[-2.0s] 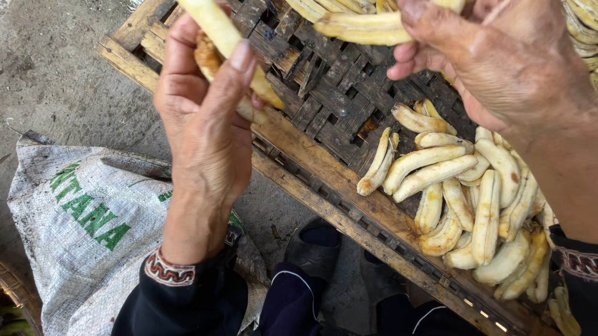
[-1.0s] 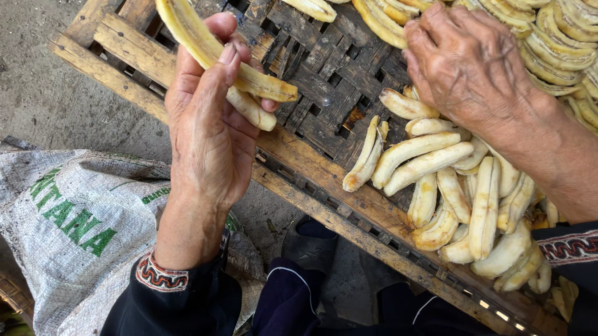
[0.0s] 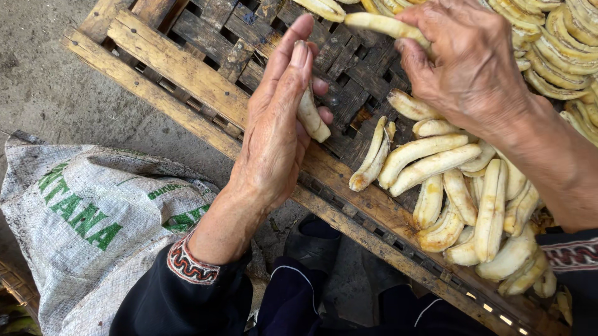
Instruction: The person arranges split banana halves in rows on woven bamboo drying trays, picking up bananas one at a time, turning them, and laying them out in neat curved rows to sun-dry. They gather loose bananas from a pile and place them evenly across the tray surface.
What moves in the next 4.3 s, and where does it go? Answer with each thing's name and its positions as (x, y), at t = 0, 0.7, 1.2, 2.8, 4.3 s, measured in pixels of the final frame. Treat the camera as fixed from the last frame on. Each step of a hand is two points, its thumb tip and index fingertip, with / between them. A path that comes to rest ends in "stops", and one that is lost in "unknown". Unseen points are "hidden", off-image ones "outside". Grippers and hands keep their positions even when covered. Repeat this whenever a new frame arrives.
long pale banana half: (388, 26) (377, 43) hidden hidden (392, 51)
small split banana with browned end: (311, 114) (302, 90) (354, 89) (322, 103) hidden
left hand: (297, 56)/(302, 22) (284, 70)/(283, 19) (333, 84)/(337, 50) (322, 90)/(333, 55) outside
right hand: (408, 40)/(403, 18) (396, 34)/(396, 33) (340, 99)/(335, 79) (370, 85)/(354, 30) (509, 203)/(505, 190)

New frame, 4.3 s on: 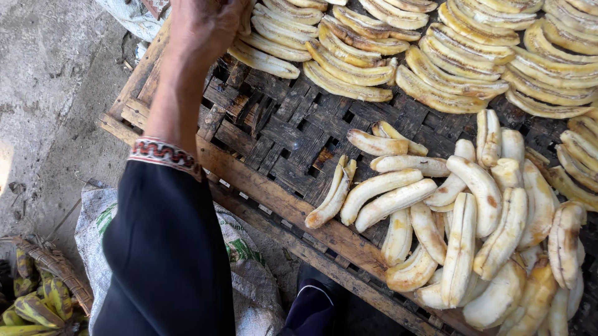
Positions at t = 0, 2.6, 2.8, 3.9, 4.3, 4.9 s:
banana half with yellow tip: hidden hidden hidden hidden outside (431, 172)
golden curved banana half: hidden hidden hidden hidden outside (416, 178)
right hand: (567, 230)/(560, 215) outside (543, 299)/(534, 270) outside/(516, 300) outside/(523, 318) (446, 219)/(446, 170)

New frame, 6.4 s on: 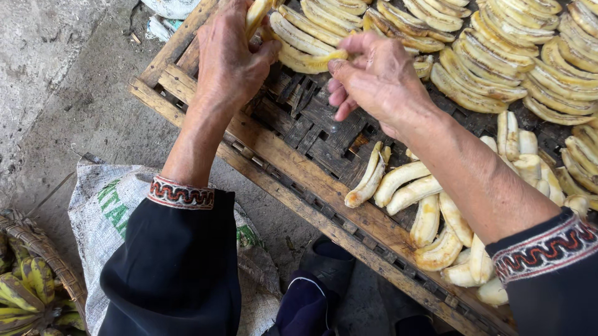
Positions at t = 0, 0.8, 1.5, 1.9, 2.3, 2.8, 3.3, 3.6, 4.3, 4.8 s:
banana half with yellow tip: (308, 62) (297, 59) (287, 57) stops
golden curved banana half: (257, 17) (294, 53) (282, 63) (284, 71) (280, 80) (271, 67) stops
straight pale banana half: (497, 240) (497, 240) (497, 240) (497, 240) (497, 240) (497, 240) (523, 221) (480, 151) (335, 52) (267, 79)
straight pale banana half: (488, 238) (488, 238) (488, 238) (488, 238) (488, 238) (488, 238) (508, 217) (461, 150) (187, 42) (177, 56)
left hand: (275, 39)/(262, 10) (263, 4)/(300, 1) (299, 76)/(274, 17) (288, 97)/(284, 53) (273, 91)/(277, 60) (349, 148)/(363, 107) (481, 266)/(497, 198) (472, 210)/(470, 179) (200, 48)/(169, 9) (205, 65)/(113, 20)
right hand: (336, 65)/(340, 53) (289, 77)/(289, 36) (497, 181)/(483, 166) unknown

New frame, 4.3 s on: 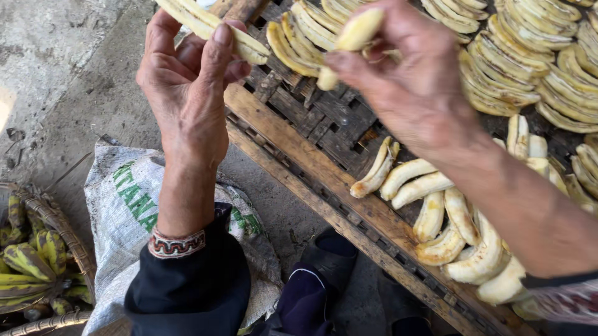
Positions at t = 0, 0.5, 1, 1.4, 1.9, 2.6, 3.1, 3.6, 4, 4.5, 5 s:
straight pale banana half: (352, 42) (284, 70) stops
straight pale banana half: (213, 28) (201, 42) (228, 55) (254, 70) (279, 95) (267, 87) stops
yellowish peeled banana: hidden hidden hidden hidden hidden (507, 246) (513, 231) (509, 227) (501, 222) stops
curved peeled banana with brown spot: (513, 176) (513, 176) (513, 176) (513, 176) (513, 176) (513, 176) (500, 170) (524, 181) (524, 181) hidden hidden
thick curved banana half: hidden hidden hidden hidden hidden hidden hidden hidden hidden (531, 188) (446, 76)
crescent yellow banana half: hidden hidden hidden hidden hidden hidden hidden hidden hidden (504, 189) (313, 118)
left hand: (226, 34)/outside (227, 52)/(146, 6) (244, 66)/(178, 12) (267, 80)/(215, 26) (279, 116)/(246, 69) (404, 192)/(413, 146) (425, 211)/(445, 163) (441, 226)/(464, 181) (459, 262)/(485, 221) (502, 218)/(513, 194) (281, 77)/(322, 75)
right hand: (338, 53)/(346, 44) (297, 81)/(306, 76) (305, 84)/(308, 79) (332, 90)/(336, 90) (517, 215)/(511, 200) (525, 261)/(502, 222) (501, 184)/(498, 149) (559, 281)/(517, 253) (551, 323)/(510, 272) (512, 229)/(510, 199) (444, 78)/(476, 29)

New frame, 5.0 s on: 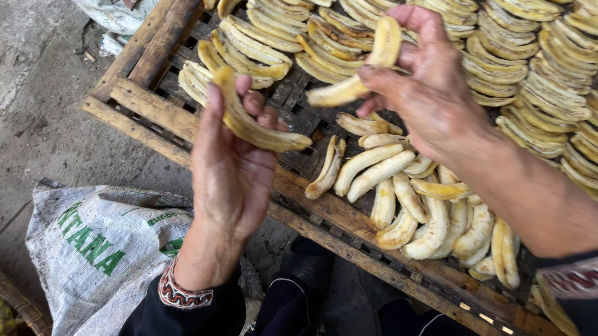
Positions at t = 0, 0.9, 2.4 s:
thick curved banana half: (369, 70) (320, 93) (329, 97)
crescent yellow banana half: (250, 126) (276, 113) (300, 109)
left hand: (209, 92)/(252, 84) (274, 92)/(276, 72) (306, 113)/(275, 72)
right hand: (367, 72)/(386, 24) (348, 111)/(352, 92) (365, 140)/(371, 123)

